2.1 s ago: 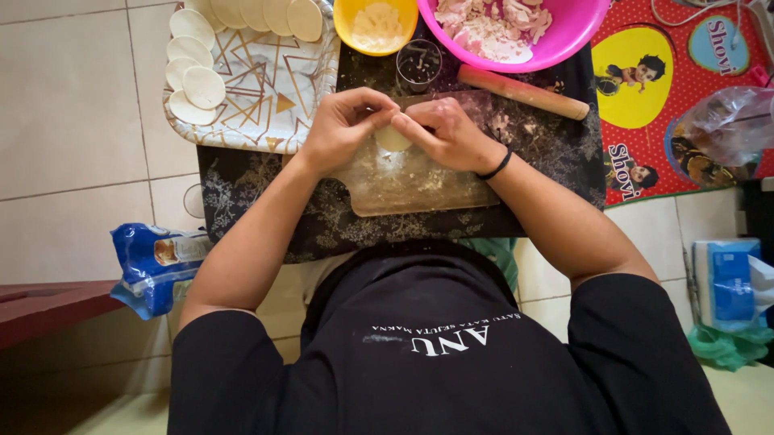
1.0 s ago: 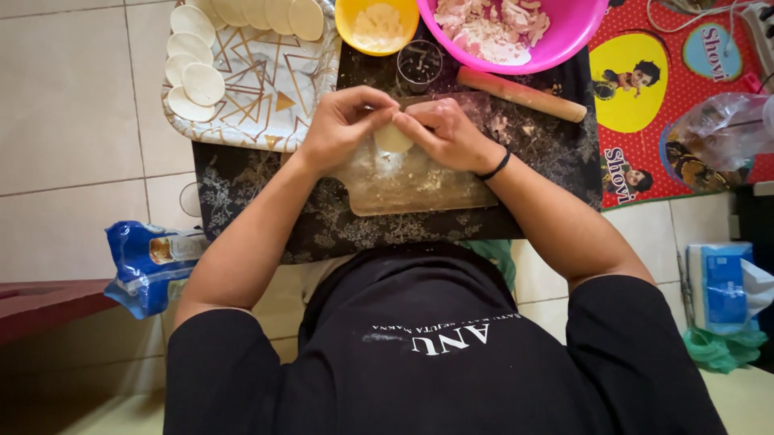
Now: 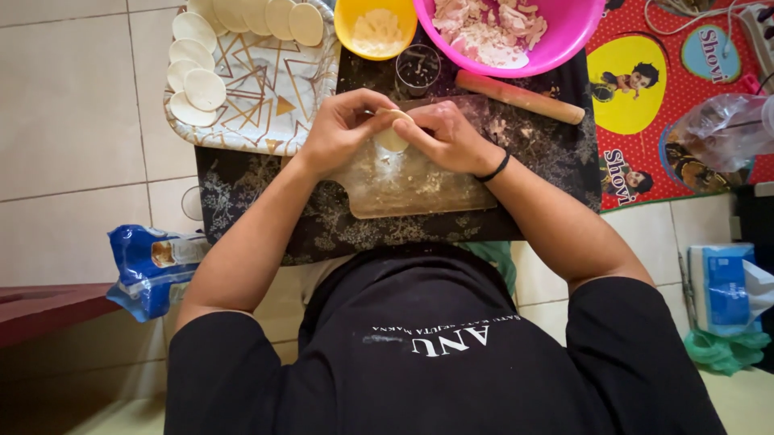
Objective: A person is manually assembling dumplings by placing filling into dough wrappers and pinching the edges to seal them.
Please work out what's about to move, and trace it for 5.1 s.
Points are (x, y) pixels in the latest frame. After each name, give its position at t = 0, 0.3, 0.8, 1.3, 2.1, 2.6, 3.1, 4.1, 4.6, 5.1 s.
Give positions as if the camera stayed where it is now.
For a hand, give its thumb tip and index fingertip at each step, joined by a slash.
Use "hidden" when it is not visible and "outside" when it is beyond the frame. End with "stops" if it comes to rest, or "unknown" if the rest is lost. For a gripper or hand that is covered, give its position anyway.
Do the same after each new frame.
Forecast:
right hand: (395, 125)/(423, 148) (397, 117)/(425, 146) (399, 124)/(404, 144) (393, 123)/(421, 145) (397, 115)/(420, 140) (397, 119)/(413, 141) (396, 121)/(414, 143) (395, 130)/(409, 148) (393, 122)/(420, 143) (395, 127)/(417, 144)

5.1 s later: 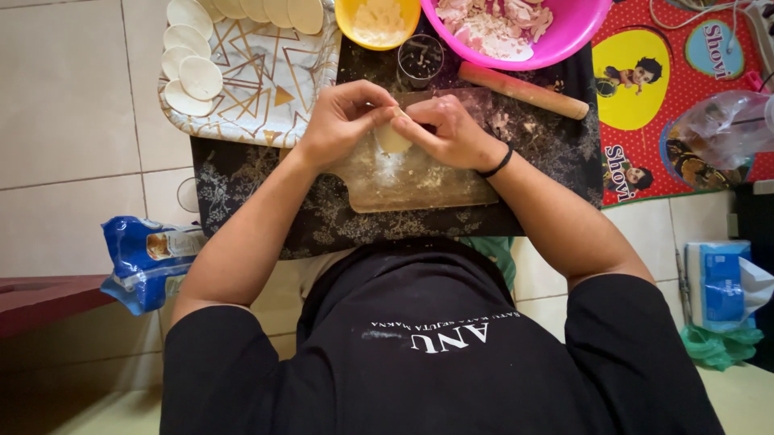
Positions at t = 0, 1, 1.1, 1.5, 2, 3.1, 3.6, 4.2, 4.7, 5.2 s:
left hand: (394, 117)/(396, 107) (395, 113)/(398, 99) (396, 113)/(397, 99) (394, 113)/(396, 93) (393, 113)/(395, 93) (401, 113)/(401, 102) (400, 115)/(399, 106) (393, 112)/(398, 90) (392, 110)/(394, 92) (391, 107)/(390, 91)
right hand: (396, 125)/(418, 142) (395, 123)/(405, 142) (397, 115)/(414, 138) (396, 116)/(406, 139) (395, 115)/(404, 136) (390, 125)/(421, 143) (390, 127)/(422, 145) (397, 117)/(402, 138) (396, 118)/(396, 134) (401, 117)/(416, 139)

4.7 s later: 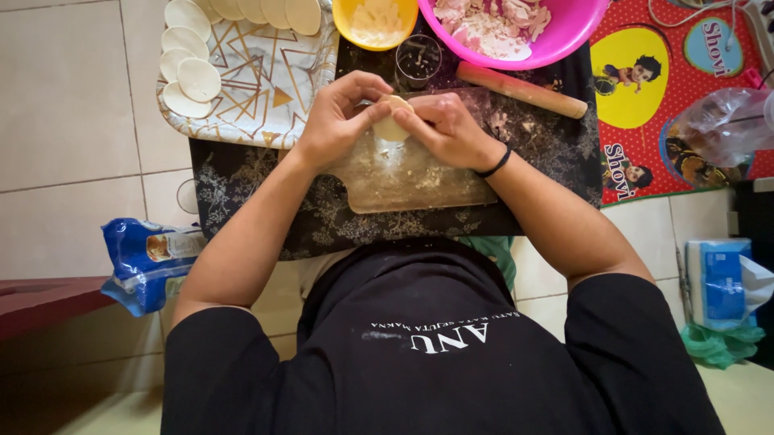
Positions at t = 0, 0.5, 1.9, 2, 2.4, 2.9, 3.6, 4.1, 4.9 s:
right hand: (395, 118)/(395, 134) (400, 117)/(415, 139) (394, 124)/(415, 143) (392, 125)/(415, 141) (392, 123)/(421, 145) (395, 119)/(426, 147) (396, 128)/(410, 147) (395, 131)/(410, 149) (396, 124)/(402, 137)

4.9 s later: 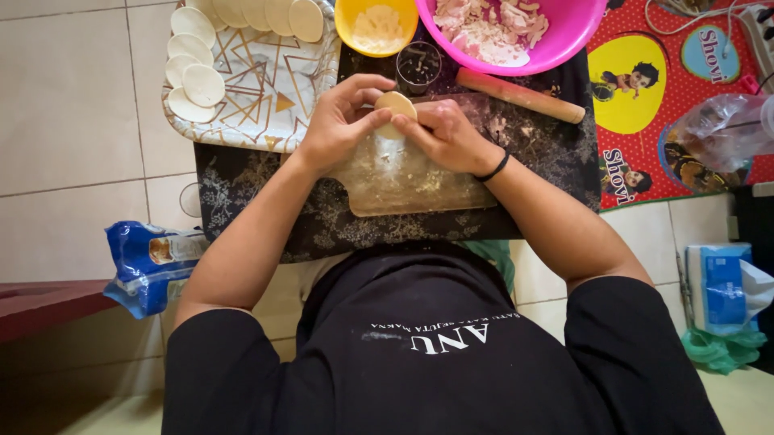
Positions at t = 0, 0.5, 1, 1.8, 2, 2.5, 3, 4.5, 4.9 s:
left hand: (392, 120)/(394, 83) (391, 114)/(393, 94) (389, 115)/(393, 96) (388, 108)/(394, 92) (387, 110)/(387, 89) (388, 113)/(391, 91) (389, 108)/(396, 88) (387, 112)/(384, 96) (388, 112)/(387, 88)

